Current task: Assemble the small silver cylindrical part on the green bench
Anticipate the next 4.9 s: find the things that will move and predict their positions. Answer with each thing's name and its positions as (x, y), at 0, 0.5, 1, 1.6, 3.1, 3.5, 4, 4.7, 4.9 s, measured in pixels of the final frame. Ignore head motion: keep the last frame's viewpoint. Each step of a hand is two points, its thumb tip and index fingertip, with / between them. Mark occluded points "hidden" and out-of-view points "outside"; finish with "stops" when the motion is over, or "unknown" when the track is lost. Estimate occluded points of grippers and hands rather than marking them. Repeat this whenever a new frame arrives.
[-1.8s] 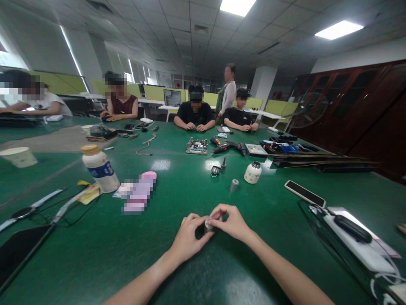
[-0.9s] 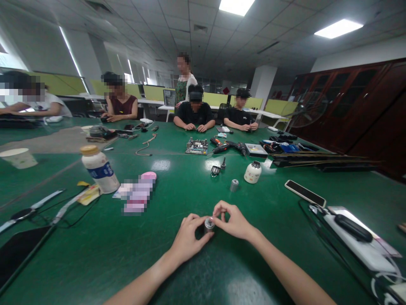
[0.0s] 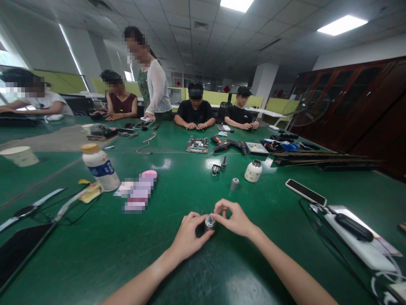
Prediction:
tiny metal screw: (211, 216) (212, 214) (213, 211) (219, 213) hidden hidden (219, 207) (225, 212) (213, 209)
right hand: (212, 216)/(214, 214) (210, 225)/(205, 216) (213, 213)/(212, 206) (219, 216)/(217, 209) (208, 221)/(210, 220) (210, 222)/(209, 222) (219, 208)/(221, 209) (224, 212)/(226, 213) (216, 211)/(217, 213)

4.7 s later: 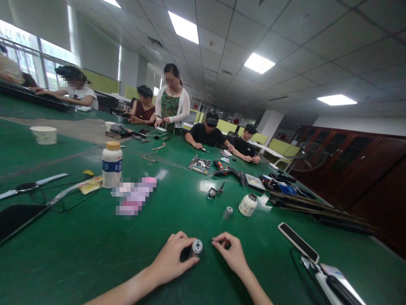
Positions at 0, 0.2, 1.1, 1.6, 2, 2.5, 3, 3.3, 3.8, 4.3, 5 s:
tiny metal screw: (213, 241) (202, 234) hidden hidden (198, 241) (199, 240) (200, 238) (198, 242) (198, 240) (207, 237) (199, 239)
right hand: (212, 240)/(213, 243) (205, 237)/(205, 239) (199, 246)/(194, 250) (195, 247)/(198, 241) (201, 242)/(198, 241) (213, 249)/(213, 242) (202, 240)/(203, 239) (198, 245)/(197, 245) (198, 245)/(198, 240) (208, 240)/(208, 238) (201, 240)/(201, 238)

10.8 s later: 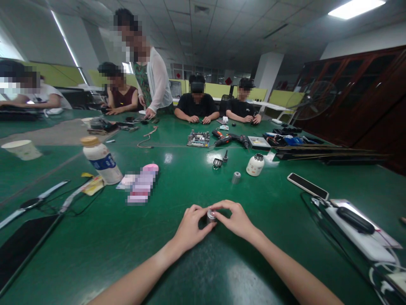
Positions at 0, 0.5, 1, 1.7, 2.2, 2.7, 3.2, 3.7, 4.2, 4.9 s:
right hand: (213, 213)/(209, 211) (223, 203)/(222, 203) (223, 210)/(222, 209) (217, 208)/(218, 208) (212, 212)/(211, 214) (211, 216)/(208, 209) (214, 212)/(212, 210) (213, 213)/(209, 209) (214, 212)/(210, 205) (213, 214)/(209, 210)

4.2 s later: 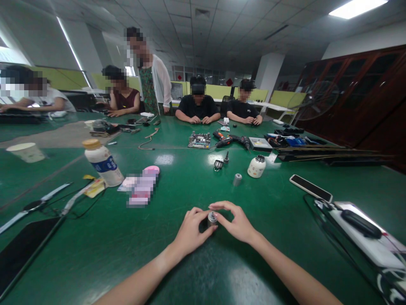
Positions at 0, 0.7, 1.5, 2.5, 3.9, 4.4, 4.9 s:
tiny metal screw: hidden hidden (225, 214) (213, 213) (214, 212) (220, 212) (227, 212)
right hand: (215, 215)/(210, 208) (213, 217)/(210, 213) (226, 217)/(226, 214) (215, 216)/(214, 215) (215, 213)/(213, 211) (214, 215)/(212, 214) (228, 215)/(228, 213)

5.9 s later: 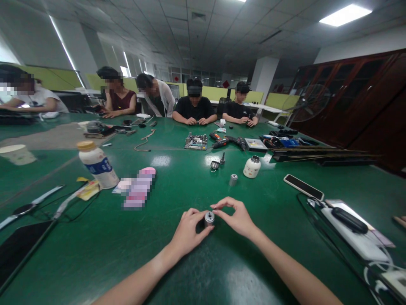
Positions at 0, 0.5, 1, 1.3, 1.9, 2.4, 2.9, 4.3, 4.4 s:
tiny metal screw: (212, 208) hidden hidden hidden (223, 214) (223, 216) hidden (213, 218) (214, 214)
left hand: (212, 227)/(213, 216) (212, 228)/(214, 217) (211, 227)/(211, 220) (211, 227)/(212, 219) (210, 226)/(211, 218) (211, 227)/(211, 218) (215, 234)/(216, 226) stops
right hand: (214, 210)/(214, 209) (210, 215)/(210, 215) (210, 219)/(206, 213) (209, 218)/(206, 216) (223, 217)/(225, 214) (223, 217)/(224, 213) (212, 224)/(212, 226) (213, 219)/(212, 219) (216, 215)/(215, 214)

